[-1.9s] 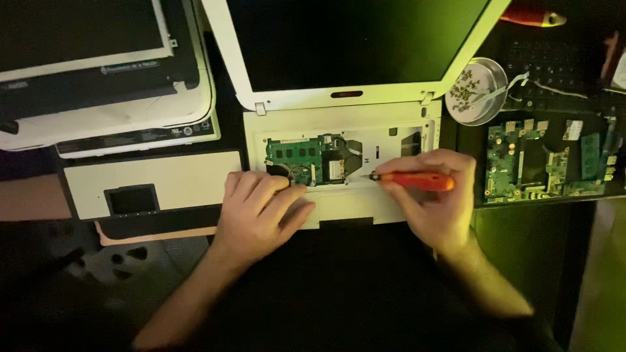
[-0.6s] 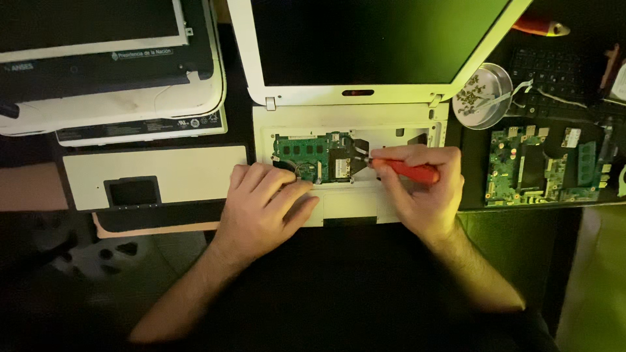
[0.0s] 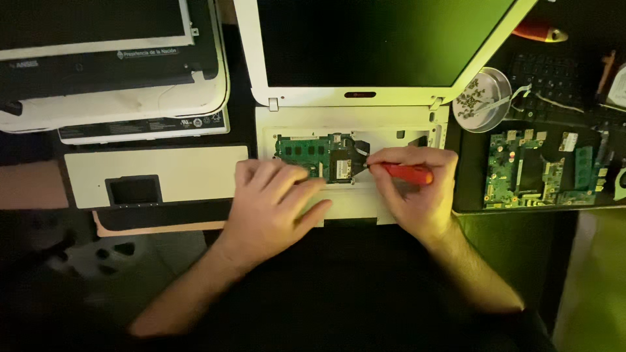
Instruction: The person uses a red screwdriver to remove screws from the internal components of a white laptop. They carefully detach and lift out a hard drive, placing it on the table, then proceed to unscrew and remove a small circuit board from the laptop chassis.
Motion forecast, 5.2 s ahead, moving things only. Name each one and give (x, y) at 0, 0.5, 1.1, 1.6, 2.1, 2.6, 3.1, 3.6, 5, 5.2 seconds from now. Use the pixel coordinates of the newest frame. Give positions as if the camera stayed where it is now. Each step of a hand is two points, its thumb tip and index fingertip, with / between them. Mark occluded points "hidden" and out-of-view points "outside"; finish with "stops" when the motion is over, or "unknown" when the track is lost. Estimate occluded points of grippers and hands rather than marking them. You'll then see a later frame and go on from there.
red-handled screwdriver: (401, 172) (395, 170) (373, 159) (376, 164) (373, 156) (378, 156) (415, 160) (544, 123) (371, 180) (372, 179)
left hand: (332, 200)/(325, 184) (355, 213)/(346, 174) (345, 200)/(339, 174) (349, 206)/(339, 178) (348, 207)/(340, 176) (347, 206)/(340, 177) (348, 204)/(340, 177) (349, 204)/(343, 171) (338, 199)/(335, 173) (340, 199)/(334, 174)
right hand: (369, 163)/(378, 164) (360, 168)/(382, 167) (381, 170)/(382, 147) (380, 179)/(374, 145) (402, 150)/(368, 142) (380, 163)/(370, 145) (453, 163)/(420, 144) (509, 116)/(517, 111) (351, 164)/(360, 159) (350, 164)/(359, 163)

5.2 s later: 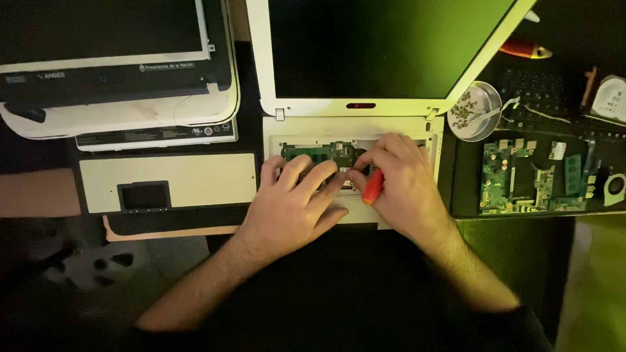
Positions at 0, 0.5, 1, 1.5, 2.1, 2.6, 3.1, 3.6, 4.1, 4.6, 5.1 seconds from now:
red-handled screwdriver: (373, 185) (377, 183) (398, 215) (463, 231) (609, 181) (569, 154) (495, 173) (407, 148) (453, 154) (530, 197) (478, 209)
small wireless card with white label: (345, 176) (350, 173) (359, 198) (404, 206) (561, 158) (537, 148) stops
left hand: (342, 204)/(337, 180) (344, 207)/(340, 180) (360, 210)/(361, 191) (394, 215)/(379, 204) (449, 208)/(443, 214) (446, 209)/(440, 216) (375, 224)/(347, 230) (326, 199)/(309, 181) (321, 211)/(287, 160) (298, 199)/(270, 163) (287, 187)/(274, 174)
right hand: (352, 171)/(360, 170) (357, 168)/(362, 169) (360, 201)/(366, 199) (427, 211)/(420, 188) (569, 155)/(587, 155) (541, 146)/(554, 149) (475, 177)/(454, 182) (398, 151)/(379, 149) (455, 147)/(444, 137) (519, 189)/(533, 175) (454, 201)/(487, 189)

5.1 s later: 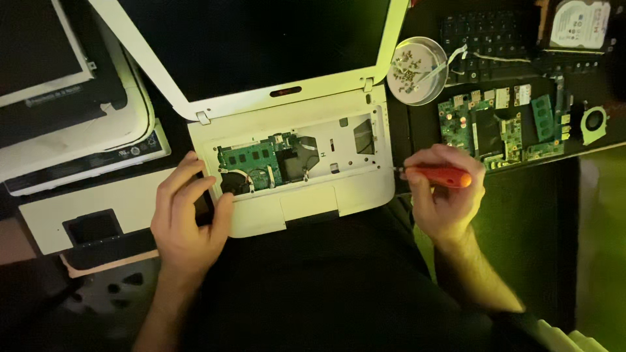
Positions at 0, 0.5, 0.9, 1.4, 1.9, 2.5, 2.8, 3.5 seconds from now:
red-handled screwdriver: (436, 175) (423, 168) (321, 169) (273, 138) (211, 128) (209, 134) (190, 148) (179, 151)
left hand: (230, 191)/(213, 180) (188, 183)/(201, 176) (206, 190)/(200, 174) (207, 191)/(206, 169) (205, 191)/(205, 167) (206, 189)/(204, 168) (206, 189)/(203, 169) (211, 187)/(199, 168)
right hand: (410, 172)/(442, 152) (396, 171)/(419, 144) (302, 175)/(310, 145) (254, 152)/(253, 122) (196, 142)/(187, 116) (201, 145)/(179, 120) (193, 159)/(163, 139) (182, 156)/(174, 142)

